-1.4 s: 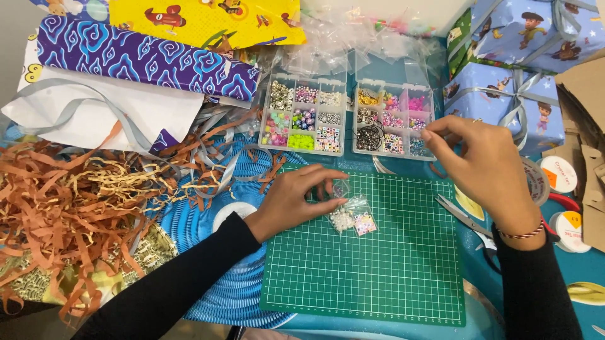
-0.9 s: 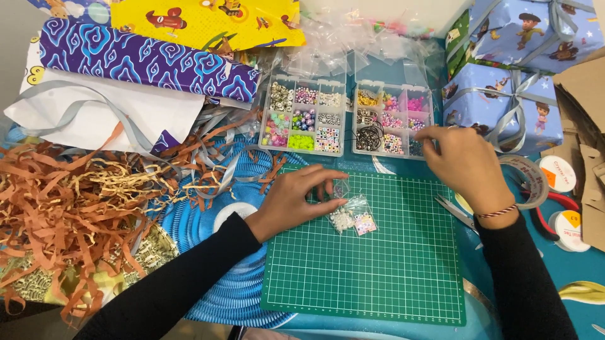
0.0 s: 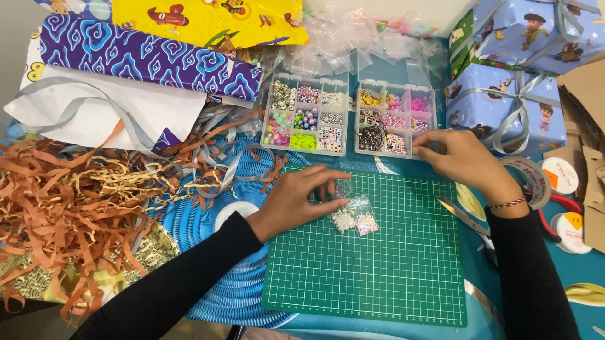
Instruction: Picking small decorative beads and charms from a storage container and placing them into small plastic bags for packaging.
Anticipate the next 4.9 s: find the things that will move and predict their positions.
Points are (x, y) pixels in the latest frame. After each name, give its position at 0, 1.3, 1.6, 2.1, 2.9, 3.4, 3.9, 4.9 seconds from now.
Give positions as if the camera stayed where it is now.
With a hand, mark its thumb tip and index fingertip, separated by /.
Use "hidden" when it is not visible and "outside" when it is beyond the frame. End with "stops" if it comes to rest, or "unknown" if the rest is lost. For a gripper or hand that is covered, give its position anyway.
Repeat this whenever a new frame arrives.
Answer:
small clear bag of blue beads: (343, 190) (344, 190) (345, 192) (345, 191) (344, 192) (333, 176) (336, 177) (342, 180)
left hand: (344, 203)/(350, 178) (345, 204)/(350, 178) (345, 204)/(346, 179) (344, 204)/(347, 178) (344, 204)/(346, 178) (337, 182)/(335, 160) (339, 186)/(336, 163) (337, 188)/(343, 169)
right hand: (414, 148)/(410, 154) (399, 148)/(396, 149) (348, 179)/(343, 178) (357, 177)/(348, 179) (355, 186)/(344, 183) (365, 166)/(356, 163) stops

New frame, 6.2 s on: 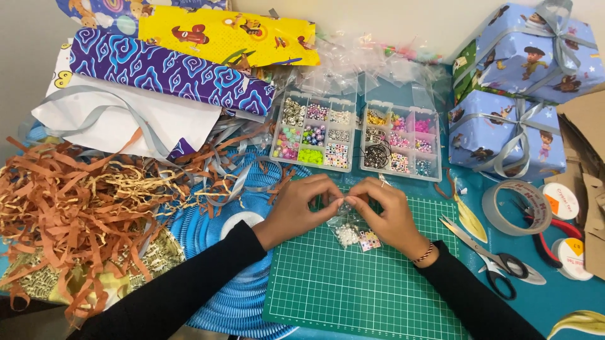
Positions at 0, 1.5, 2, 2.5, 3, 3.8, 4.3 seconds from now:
small clear bag of blue beads: (343, 208) (360, 224) stops
small clear bag for pink beads: hidden hidden (285, 132) (345, 203) (346, 211) stops
left hand: (340, 199)/(342, 202) (260, 136)/(262, 122) (274, 126)/(279, 118) (345, 197)/(351, 191) (344, 224)/(360, 192) (344, 219)/(346, 200) (344, 223)/(346, 201)
right hand: (348, 196)/(345, 197) (375, 178)/(353, 184) (372, 185)/(355, 194) (349, 202)/(343, 206) (347, 205)/(354, 219) (366, 196)/(365, 223) (348, 203)/(358, 218)

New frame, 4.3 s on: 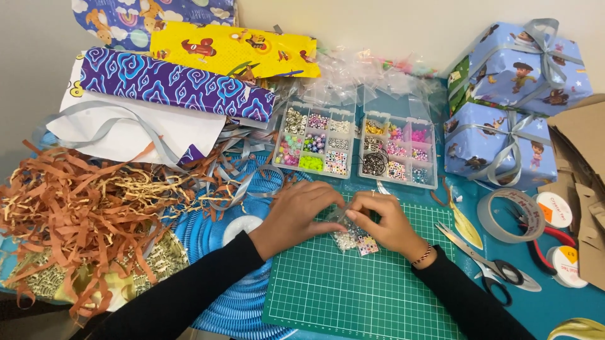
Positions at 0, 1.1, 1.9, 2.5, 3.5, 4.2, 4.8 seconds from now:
left hand: (343, 228)/(345, 207) (343, 228)/(345, 199) (342, 226)/(344, 198) (340, 223)/(341, 199) (344, 223)/(345, 204) (343, 219)/(346, 196) (344, 217)/(348, 190)
right hand: (347, 208)/(356, 224) (358, 226)/(335, 216) (355, 227)/(338, 215) (358, 223)/(339, 212) (355, 223)/(338, 212) (411, 170)/(401, 169) (422, 130)/(416, 130)

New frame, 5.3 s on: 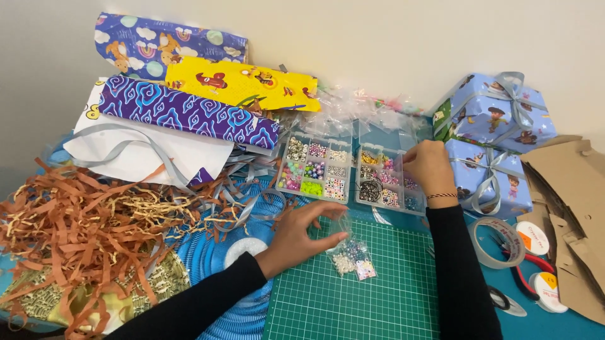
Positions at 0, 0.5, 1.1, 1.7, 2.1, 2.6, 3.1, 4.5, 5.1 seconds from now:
small clear bag for pink beads: (339, 226) (338, 221) (336, 219) (335, 218) (335, 219) (335, 219) (334, 220) (313, 193) (313, 192)
pinch of pink beads: hidden (408, 158) (353, 192) (340, 203) (341, 203) (340, 206) (338, 206) hidden hidden
left hand: (344, 237)/(345, 209) (341, 233)/(341, 205) (339, 231)/(338, 205) (339, 230)/(335, 203) (340, 230)/(336, 204) (339, 230)/(334, 202) (340, 229)/(336, 203) (322, 194)/(320, 181) (321, 197)/(320, 183)
right hand: (407, 167)/(404, 163) (408, 162)/(409, 156) (356, 195)/(348, 185) (346, 210)/(336, 204) (344, 211)/(335, 201) (345, 209)/(333, 202) (344, 210)/(332, 204) (349, 224)/(344, 220) (358, 228)/(349, 220)

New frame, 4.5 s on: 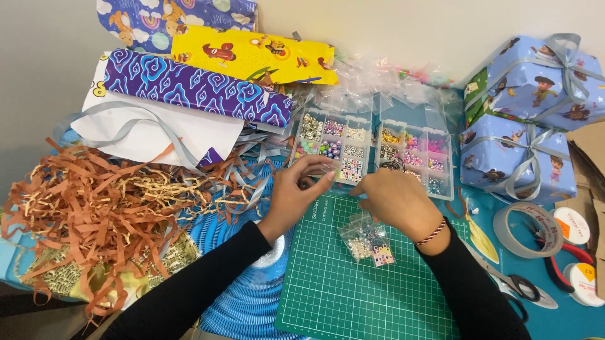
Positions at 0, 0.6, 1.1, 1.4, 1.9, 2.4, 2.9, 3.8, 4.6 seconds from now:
left hand: (338, 174)/(335, 160) (337, 177)/(336, 162) (343, 184)/(341, 165) (339, 184)/(336, 163) (338, 182)/(335, 162) (339, 183)/(335, 165) (341, 184)/(337, 166) (344, 191)/(342, 168) (337, 182)/(335, 161)
right hand: (366, 205)/(360, 201) (375, 211)/(367, 202) (361, 206)/(366, 213) (360, 202)/(367, 211) (366, 208)/(356, 199) (361, 210)/(352, 190) (377, 198)/(375, 199) (373, 194)/(370, 198) (356, 189)/(358, 194)

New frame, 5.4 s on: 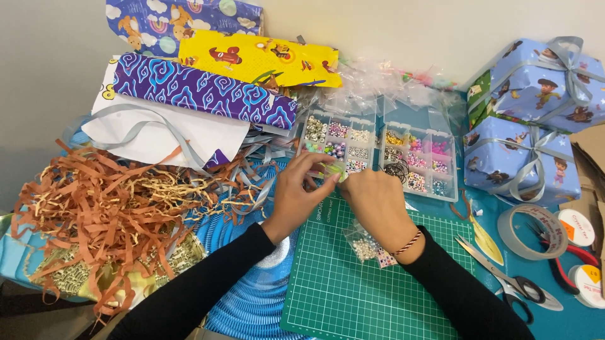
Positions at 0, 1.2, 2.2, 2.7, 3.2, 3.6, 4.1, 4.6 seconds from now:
small clear bag for pink beads: (334, 171) (341, 184) (344, 199) (343, 199) (353, 197) (356, 198) (355, 199) (355, 203)
left hand: (336, 176)/(333, 159) (348, 192)/(346, 172) (342, 187)/(352, 178) (346, 187)/(354, 180) (356, 202)/(354, 180) (359, 209)/(357, 184) (359, 211)/(356, 183) (356, 203)/(359, 186)
right hand: (353, 192)/(354, 198) (365, 183)/(363, 182) (439, 148)/(433, 144) (435, 149)/(433, 144) (444, 139)/(445, 137) (373, 186)/(366, 186) (363, 187)/(358, 185) (445, 149)/(436, 154)

